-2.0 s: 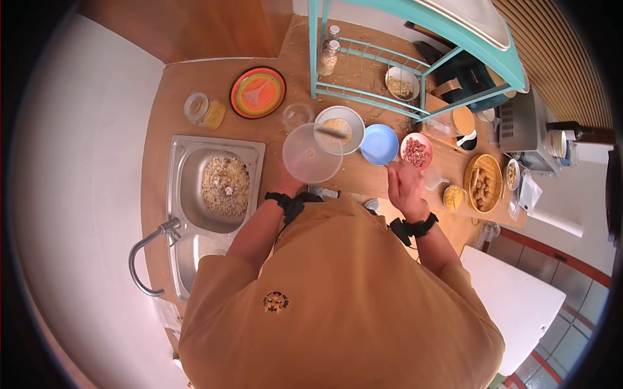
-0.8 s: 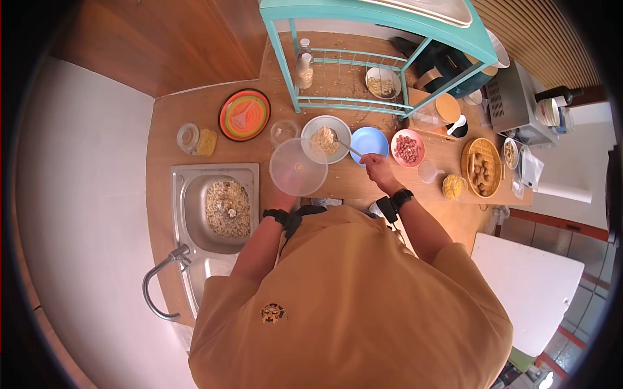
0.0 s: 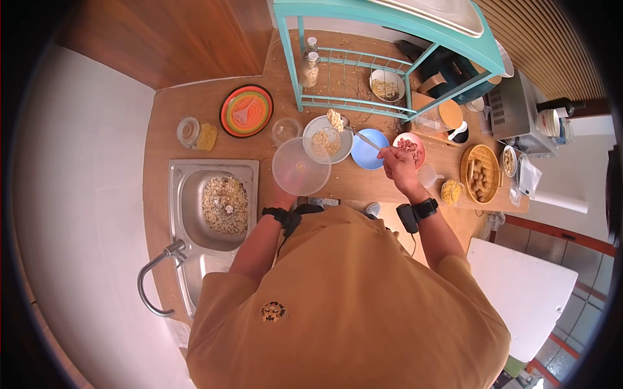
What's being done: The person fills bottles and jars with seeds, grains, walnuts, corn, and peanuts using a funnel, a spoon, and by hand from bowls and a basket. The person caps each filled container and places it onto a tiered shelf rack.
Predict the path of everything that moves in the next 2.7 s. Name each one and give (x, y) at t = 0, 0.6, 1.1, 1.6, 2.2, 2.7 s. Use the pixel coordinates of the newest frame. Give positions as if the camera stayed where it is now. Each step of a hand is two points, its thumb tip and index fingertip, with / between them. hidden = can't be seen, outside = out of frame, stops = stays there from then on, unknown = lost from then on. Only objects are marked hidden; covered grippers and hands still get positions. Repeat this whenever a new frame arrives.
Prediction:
metal spoon: (360, 136) (330, 165) (354, 144) (335, 158) (352, 143) (351, 143)
right hand: (383, 150)/(379, 160) (363, 179)/(365, 180) (373, 156)/(374, 158) (349, 169)/(347, 174) (371, 154)/(369, 164) (383, 158)/(380, 169)

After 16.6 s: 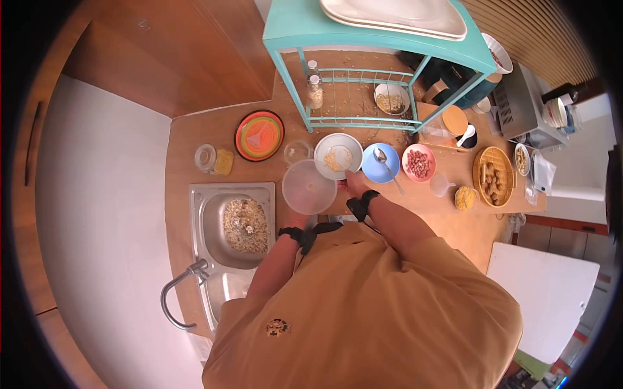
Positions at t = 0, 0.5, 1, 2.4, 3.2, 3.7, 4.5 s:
white ceramic bowl: (338, 156) (375, 152) (352, 149) (337, 166) (352, 159) (345, 158) (343, 155)
large translucent funnel: hidden hidden (322, 181) (323, 182) (305, 187) (296, 190) (295, 170)
right hand: (345, 170)/(341, 172) (381, 173)/(377, 169) (367, 173)/(360, 168) (357, 177)/(356, 163) (362, 173)/(357, 174) (354, 172)/(349, 173) (369, 189)/(366, 188)

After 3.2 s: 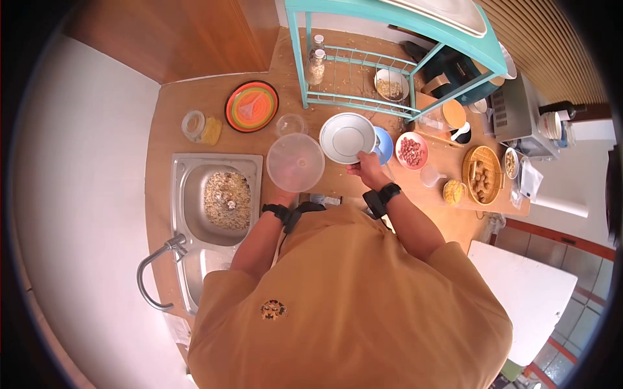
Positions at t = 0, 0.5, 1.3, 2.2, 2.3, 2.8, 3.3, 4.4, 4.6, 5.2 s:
large translucent funnel: (295, 162) (286, 165) (291, 142) (440, 182) (436, 181) (437, 179) stops
small clear bottle of oats: hidden hidden (306, 164) (306, 164) (306, 164) (306, 164) (304, 166) (304, 170) (303, 168) (338, 138)
small white bottle cap: hidden hidden hidden (302, 176) (302, 176) (302, 176) (301, 173) (306, 164) (305, 161) (353, 135)
left hand: (300, 173)/(293, 161) (297, 165)/(293, 156) (330, 168)/(327, 161) (348, 205)/(343, 199) (338, 207)/(332, 201) (311, 180)/(295, 174) (305, 179)/(297, 175) (310, 172)/(311, 157) (308, 168)/(310, 155) (304, 143)/(297, 129)
right hand: (358, 153)/(351, 154) (348, 152)/(342, 153) (364, 169)/(361, 169) (455, 187)/(461, 186) (452, 184)/(457, 181) (430, 181)/(437, 173) (312, 176)/(309, 156) (311, 174)/(309, 158) (310, 172)/(308, 156) (335, 144)/(342, 124)

